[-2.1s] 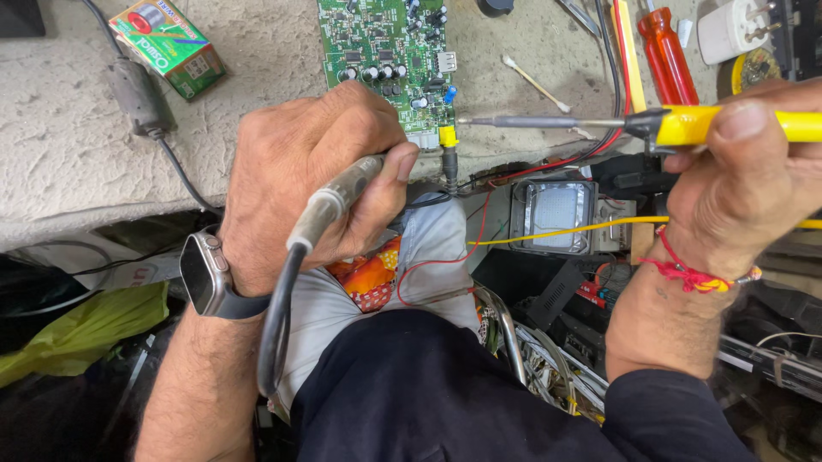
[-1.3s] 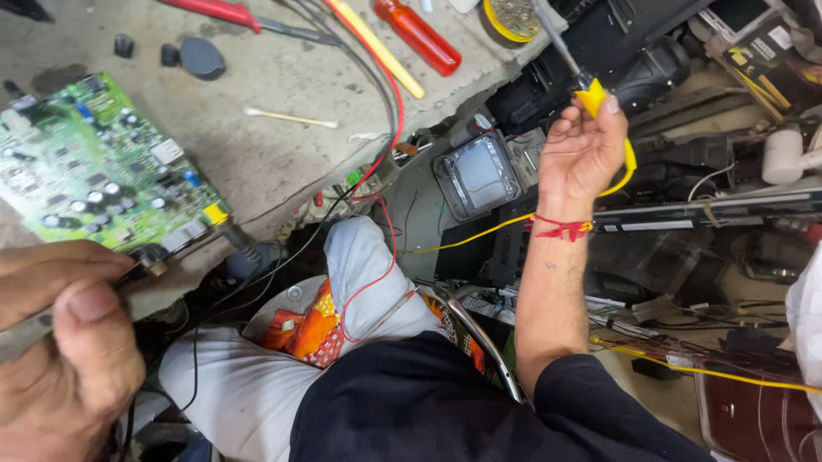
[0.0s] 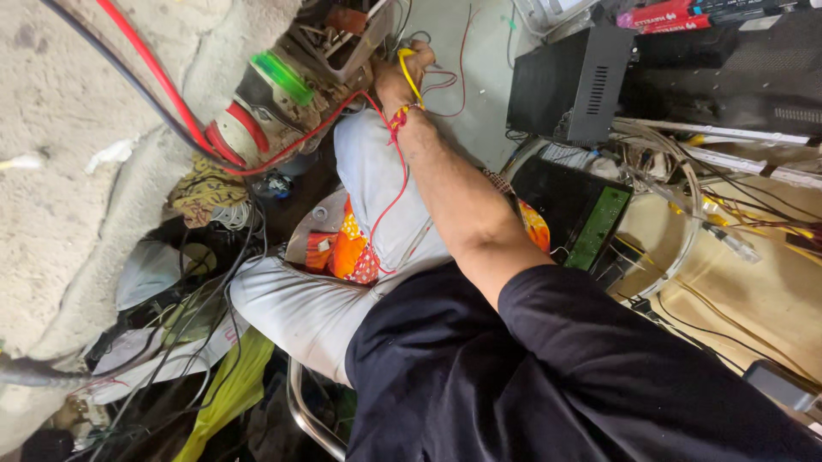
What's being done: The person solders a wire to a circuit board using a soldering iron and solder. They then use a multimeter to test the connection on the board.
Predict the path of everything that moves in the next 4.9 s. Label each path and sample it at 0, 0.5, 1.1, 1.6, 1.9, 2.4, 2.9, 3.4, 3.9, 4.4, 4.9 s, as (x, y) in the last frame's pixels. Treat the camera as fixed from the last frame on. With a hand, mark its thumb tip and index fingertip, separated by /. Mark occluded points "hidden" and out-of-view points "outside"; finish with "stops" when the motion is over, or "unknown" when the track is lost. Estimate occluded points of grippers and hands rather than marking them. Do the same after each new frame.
yellow soldering iron: (406, 54) (395, 53) (502, 87) (464, 70) (360, 23) (360, 130) (540, 120) (501, 119) (497, 152) (502, 157) (453, 221)
left hand: (9, 424)/(42, 410) (12, 430)/(45, 419) outside/(13, 401) outside outside outside unknown
right hand: (359, 24)/(424, 6) (356, 33)/(414, 9) (483, 57)/(509, 45) (702, 115)/(616, 94) outside/(375, 84) (389, 70)/(375, 160) (584, 86)/(533, 138) (527, 88)/(499, 112) (525, 145)/(516, 139) (519, 130)/(502, 168) (460, 228)/(458, 199)

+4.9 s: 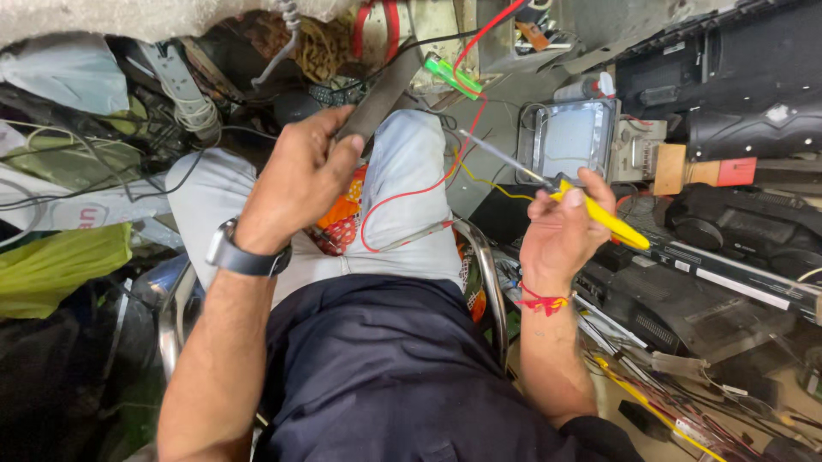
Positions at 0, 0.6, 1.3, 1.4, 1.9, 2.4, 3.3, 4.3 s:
yellow soldering iron: (565, 193) (595, 187) (614, 203) (602, 215) (456, 179) (457, 170) (460, 162) (522, 166)
flat metal file: (372, 109) (360, 158) (391, 136) (387, 138) (354, 121) (349, 119) stops
left hand: (358, 138)/(359, 113) (338, 205)/(339, 173) (351, 178)/(353, 143) (353, 175)/(353, 145) (323, 144)/(321, 122) (322, 142)/(320, 120) (326, 141)/(324, 120) (324, 148)/(318, 123)
right hand: (578, 196)/(578, 180) (596, 209)/(615, 174) (616, 226)/(628, 196) (608, 235)/(619, 204) (451, 192)/(458, 174) (445, 190)/(447, 175) (448, 183)/(450, 167) (539, 149)/(519, 160)

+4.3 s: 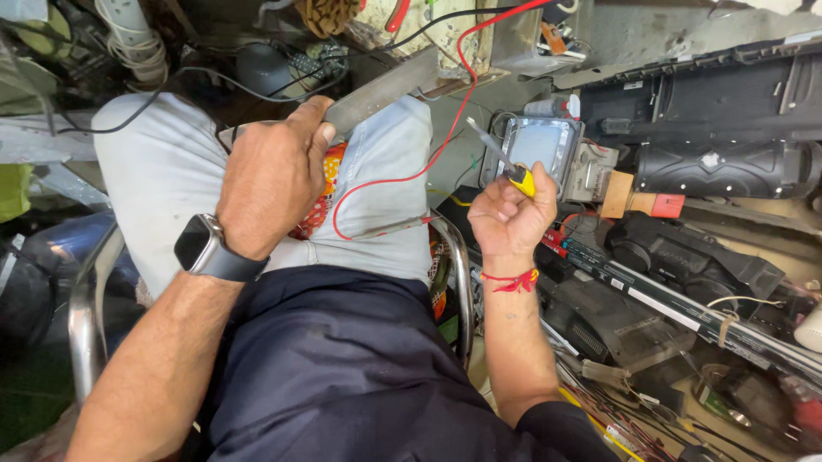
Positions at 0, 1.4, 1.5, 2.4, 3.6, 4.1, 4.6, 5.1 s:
yellow soldering iron: (523, 181) (501, 153) (466, 183) (566, 205) (719, 218) outside outside outside
flat metal file: (360, 103) (370, 104) (369, 104) (389, 100) hidden hidden hidden hidden
left hand: (330, 129)/(326, 99) (342, 125)/(339, 99) (342, 127)/(338, 100) (364, 133)/(370, 115) outside/(446, 4) (457, 22)/(447, 15) (446, 96)/(471, 38) (385, 139)/(399, 102)
right hand: (541, 167)/(521, 175) (488, 174)/(479, 170) (492, 174)/(487, 160) (586, 197)/(570, 198) (743, 229)/(733, 206) outside outside outside

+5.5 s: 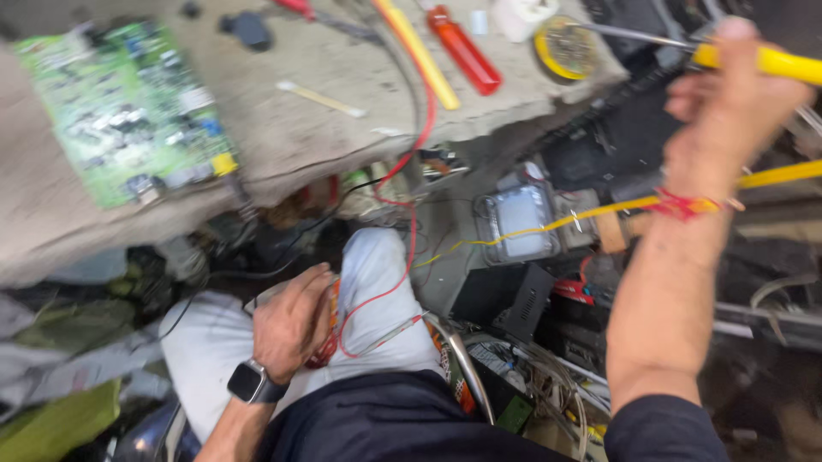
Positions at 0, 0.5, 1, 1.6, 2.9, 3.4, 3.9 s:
yellow soldering iron: (709, 55) (606, 113) (384, 53) (340, 15) (336, 30) (340, 20) (344, 35)
left hand: (327, 297)/(325, 277) (47, 287)/outside (124, 181)/(37, 143) (76, 169)/(11, 127) (62, 165)/outside stops
right hand: (724, 55)/(722, 65) (645, 113)/(607, 133) (389, 20)/(399, 48) outside/(364, 22) outside/(359, 19) outside/(366, 21) outside/(367, 31)

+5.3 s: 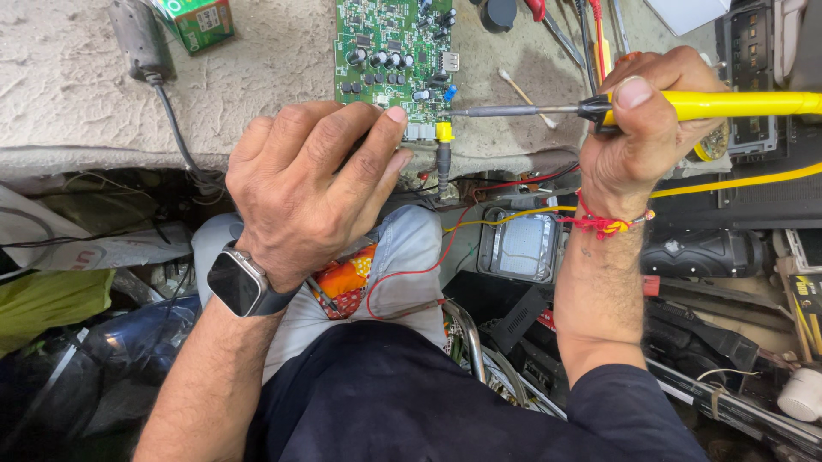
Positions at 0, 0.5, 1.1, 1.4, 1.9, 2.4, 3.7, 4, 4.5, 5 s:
yellow soldering iron: (616, 108) (678, 121) (627, 119) (616, 115) (607, 117) (605, 122) (610, 117) (608, 118) stops
left hand: (404, 144)/(401, 111) (409, 143)/(410, 112) (412, 152)/(416, 118) (410, 149)/(415, 118) (410, 149)/(412, 120) (409, 149)/(413, 119) (404, 150)/(406, 118) stops
right hand: (650, 89)/(644, 106) (720, 98)/(678, 130) (660, 99)/(639, 119) (642, 93)/(630, 113) (634, 97)/(622, 115) (626, 105)/(617, 116) (634, 98)/(622, 111) (632, 99)/(618, 114) stops

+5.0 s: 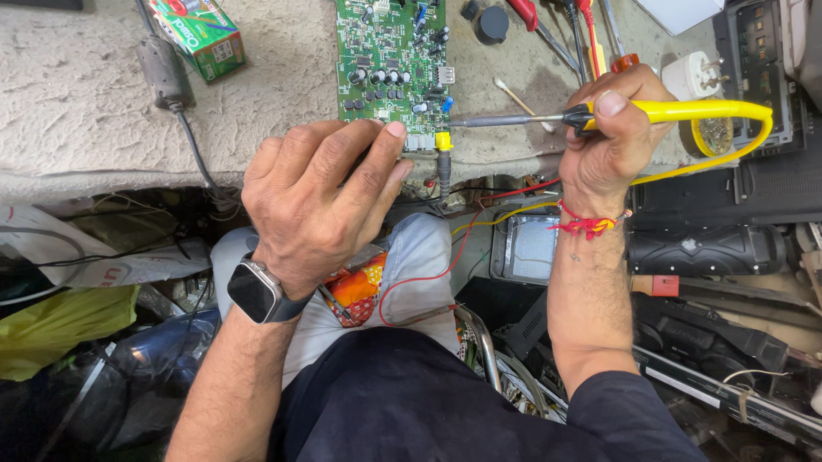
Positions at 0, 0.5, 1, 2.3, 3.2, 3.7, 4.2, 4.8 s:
yellow soldering iron: (596, 115) (599, 114) (595, 117) (597, 114) (627, 117) (720, 170) (813, 226) hidden
left hand: (402, 158)/(401, 126) (403, 157)/(403, 124) (403, 161)/(402, 130) (401, 159)/(400, 128) (403, 161)/(402, 130) (405, 167)/(411, 135) (374, 174)/(338, 130) (420, 105)/(384, 32)
right hand: (616, 98)/(609, 110) (620, 96)/(611, 107) (615, 101)/(609, 111) (619, 97)/(610, 109) (651, 99)/(625, 121) (765, 175)/(711, 182) outside/(814, 221) (781, 216)/(756, 222)

